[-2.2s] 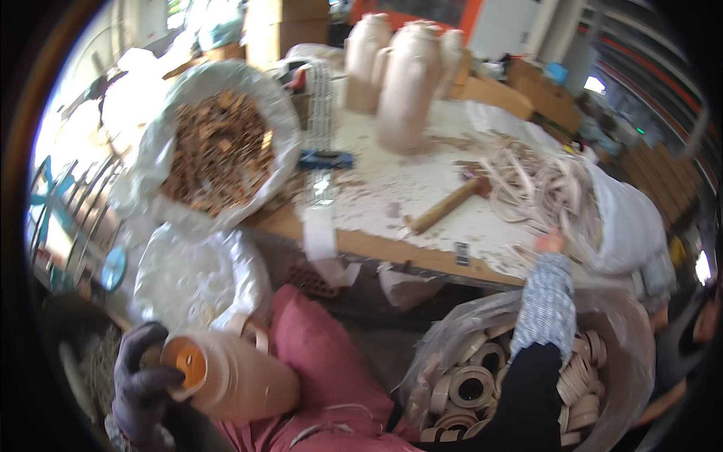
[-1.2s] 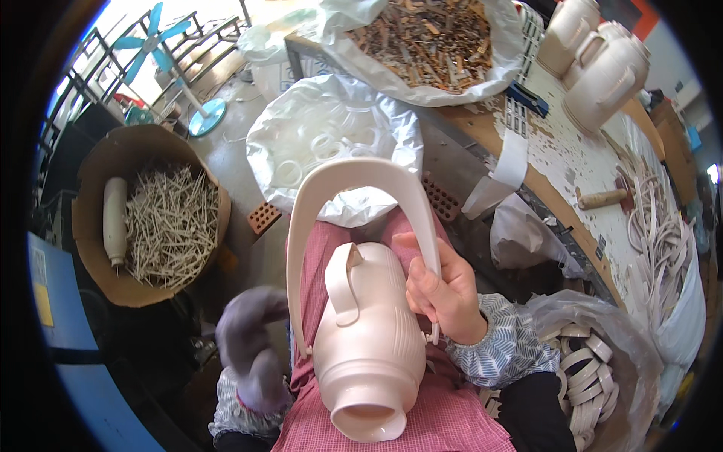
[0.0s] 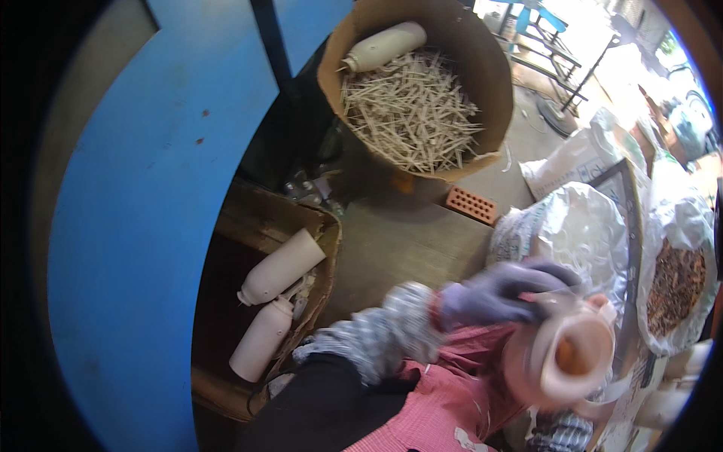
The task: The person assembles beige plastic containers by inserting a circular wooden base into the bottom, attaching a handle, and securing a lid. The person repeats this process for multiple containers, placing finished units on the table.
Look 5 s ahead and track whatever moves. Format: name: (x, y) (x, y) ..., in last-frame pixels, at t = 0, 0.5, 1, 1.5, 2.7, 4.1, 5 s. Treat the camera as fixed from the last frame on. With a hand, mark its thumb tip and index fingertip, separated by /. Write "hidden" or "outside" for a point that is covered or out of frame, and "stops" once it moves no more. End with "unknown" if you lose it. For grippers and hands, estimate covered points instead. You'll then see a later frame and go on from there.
beige plastic flask shell: (561, 356) (683, 382) hidden hidden hidden hidden hidden
beige plastic flask shell: (280, 267) (293, 258) (298, 255) (517, 246) (688, 189) (571, 311) (628, 293)
translucent sealing ring: hidden hidden hidden (585, 277) (610, 343) hidden hidden
left hand: (530, 321)/(554, 307) (308, 270)/(305, 257) (298, 260)/(293, 240) (558, 248)/(560, 170) (651, 223)/(672, 214) (637, 371)/(667, 350) (608, 383)/(636, 370)

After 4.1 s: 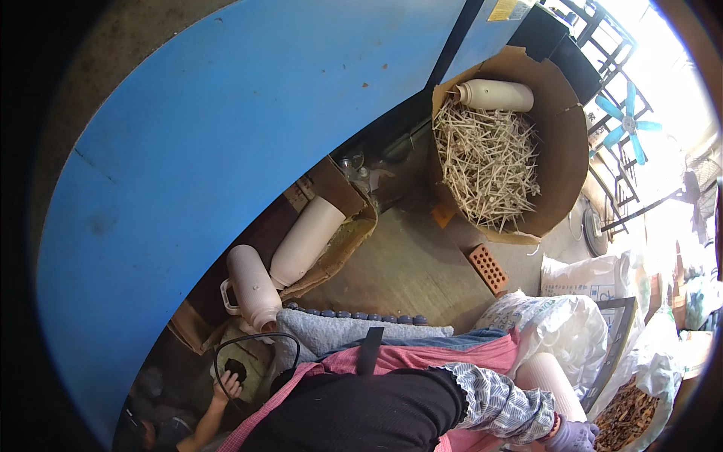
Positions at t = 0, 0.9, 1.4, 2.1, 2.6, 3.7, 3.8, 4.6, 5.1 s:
beige plastic flask shell: (551, 390) (559, 397) (585, 416) (520, 390) (511, 398) (503, 397) (506, 390) (466, 421) (455, 433)
left hand: outside outside (563, 414)/(585, 395) (573, 328)/(569, 325) (544, 367)/(571, 346) (524, 367)/(557, 363) (549, 362)/(566, 355) (492, 390)/(496, 376) (493, 412)/(510, 401)
right hand: outside outside outside outside (528, 431)/(530, 432) (513, 395)/(531, 394) (511, 388)/(531, 381) (613, 406)/(609, 410) (527, 412)/(538, 399)

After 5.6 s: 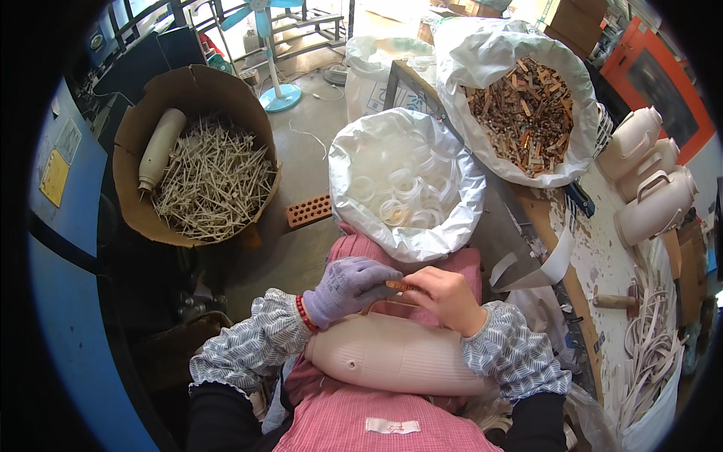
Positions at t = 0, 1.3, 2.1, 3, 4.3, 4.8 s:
beige plastic flask shell: (398, 355) (410, 325) (382, 324) (529, 301) (480, 282) (443, 271)
wooden-handled mallet: (616, 301) (616, 301) (616, 301) (615, 310) (627, 335) (627, 335)
beige round base cap: hidden hidden hidden hidden (487, 438) (546, 282)
small copper trim strip: hidden (525, 122) (377, 353) (559, 259) (510, 233) (428, 212)
left hand: (388, 296)/(398, 274) (368, 349)/(390, 325) (359, 365)/(366, 335) (485, 225)/(495, 217) (437, 206)/(445, 194) (330, 235)/(341, 229)
right hand: (407, 293)/(408, 281) (513, 126)/(516, 124) (387, 367)/(384, 354) (606, 304)/(622, 300) (495, 441)/(502, 440) (528, 308)/(553, 286)

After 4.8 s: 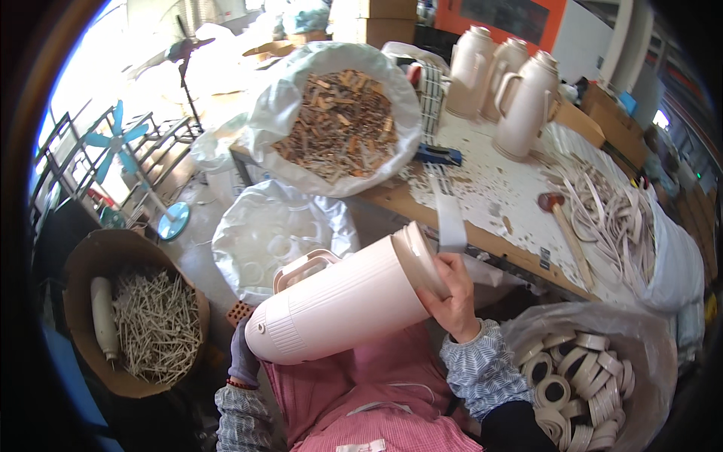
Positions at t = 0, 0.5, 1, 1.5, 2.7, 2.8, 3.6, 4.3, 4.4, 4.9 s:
beige plastic flask shell: (339, 303) (330, 304) (351, 342) (378, 380) (311, 396) (311, 397) (241, 350) (534, 119) (526, 105) (495, 101)
beige plastic flask shell: outside outside outside outside outside outside hidden hidden (211, 433) (233, 304)
beige U-shaped carry handle: hidden hidden hidden (594, 235) (317, 294) (317, 293) (301, 444) (427, 275) (448, 240) (511, 110)
beige round base cap: (421, 260) (407, 273) hidden hidden hidden hidden hidden hidden hidden hidden
left hand: (251, 323)/(257, 314) (235, 330)/(243, 316) (261, 345)/(273, 297) (338, 449)/(366, 429) (321, 370)/(323, 370) (323, 369)/(326, 368) (214, 406)/(215, 395) (217, 431)/(213, 429) (209, 437)/(203, 435) (236, 396)/(231, 386)
right hand: (420, 291)/(431, 259) (402, 302)/(406, 278) (502, 243)/(503, 233) (557, 255)/(559, 243) (376, 340)/(359, 327) (377, 338)/(361, 325) (290, 289)/(288, 279) (538, 128)/(552, 126) (515, 124)/(531, 115) (297, 251)/(275, 269)

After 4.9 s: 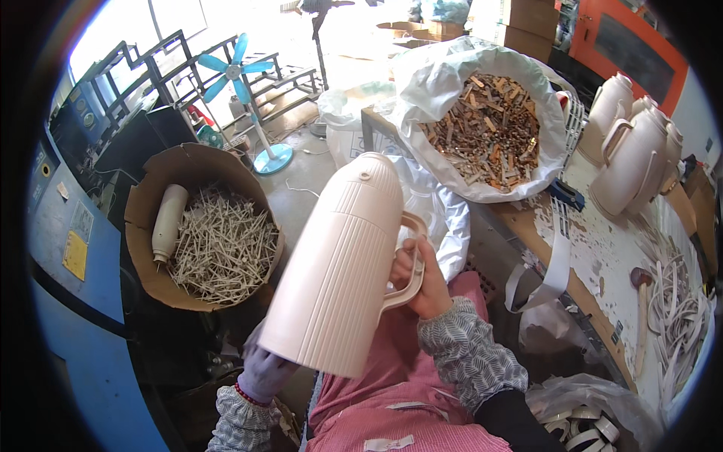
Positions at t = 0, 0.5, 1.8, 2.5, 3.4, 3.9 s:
beige plastic flask shell: (337, 269) (272, 307) (447, 274) (443, 284) (466, 303) (401, 320)
left hand: (289, 352)/(290, 342) (226, 287)/(212, 273) (483, 293)/(486, 230) (480, 326)/(500, 271) (454, 324)/(487, 303) (381, 216)/(372, 213)
right hand: (422, 241)/(390, 249) (350, 320)/(342, 311) (517, 273)/(509, 240) (478, 305)/(475, 297) (506, 301)/(499, 296) (558, 221)/(558, 214)

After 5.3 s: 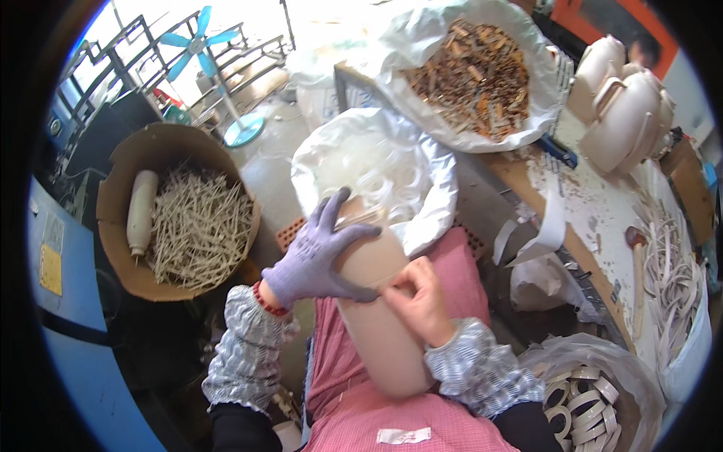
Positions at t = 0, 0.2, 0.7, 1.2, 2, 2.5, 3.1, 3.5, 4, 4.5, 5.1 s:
beige plastic flask shell: (380, 303) (381, 298) (315, 362) (284, 357) (411, 344) (401, 353) (396, 357) (395, 356) (389, 334) stops
small copper trim strip: hidden hidden hidden hidden (408, 219) (400, 280) (392, 301) hidden hidden hidden hidden
small copper trim strip: hidden hidden hidden hidden hidden hidden (406, 284) (405, 285) (394, 277) (393, 328) (387, 361)
left hand: (367, 293)/(375, 228) (350, 288)/(359, 225) (306, 323)/(303, 306) (279, 320)/(282, 309) (389, 266)/(380, 229) (387, 298)/(388, 277) (383, 315)/(387, 300) (386, 308)/(387, 301) (390, 338)/(392, 306) (374, 367)/(376, 338) (368, 376)/(373, 350)
right hand: (383, 288)/(395, 285) (374, 275)/(390, 250) (461, 111)/(460, 114) (458, 101)/(461, 96) (414, 213)/(410, 213) (409, 288)/(406, 275) (411, 307)/(403, 293) (409, 306)/(402, 293) (417, 296)/(387, 269) (404, 333)/(391, 320) (397, 374)/(390, 357)

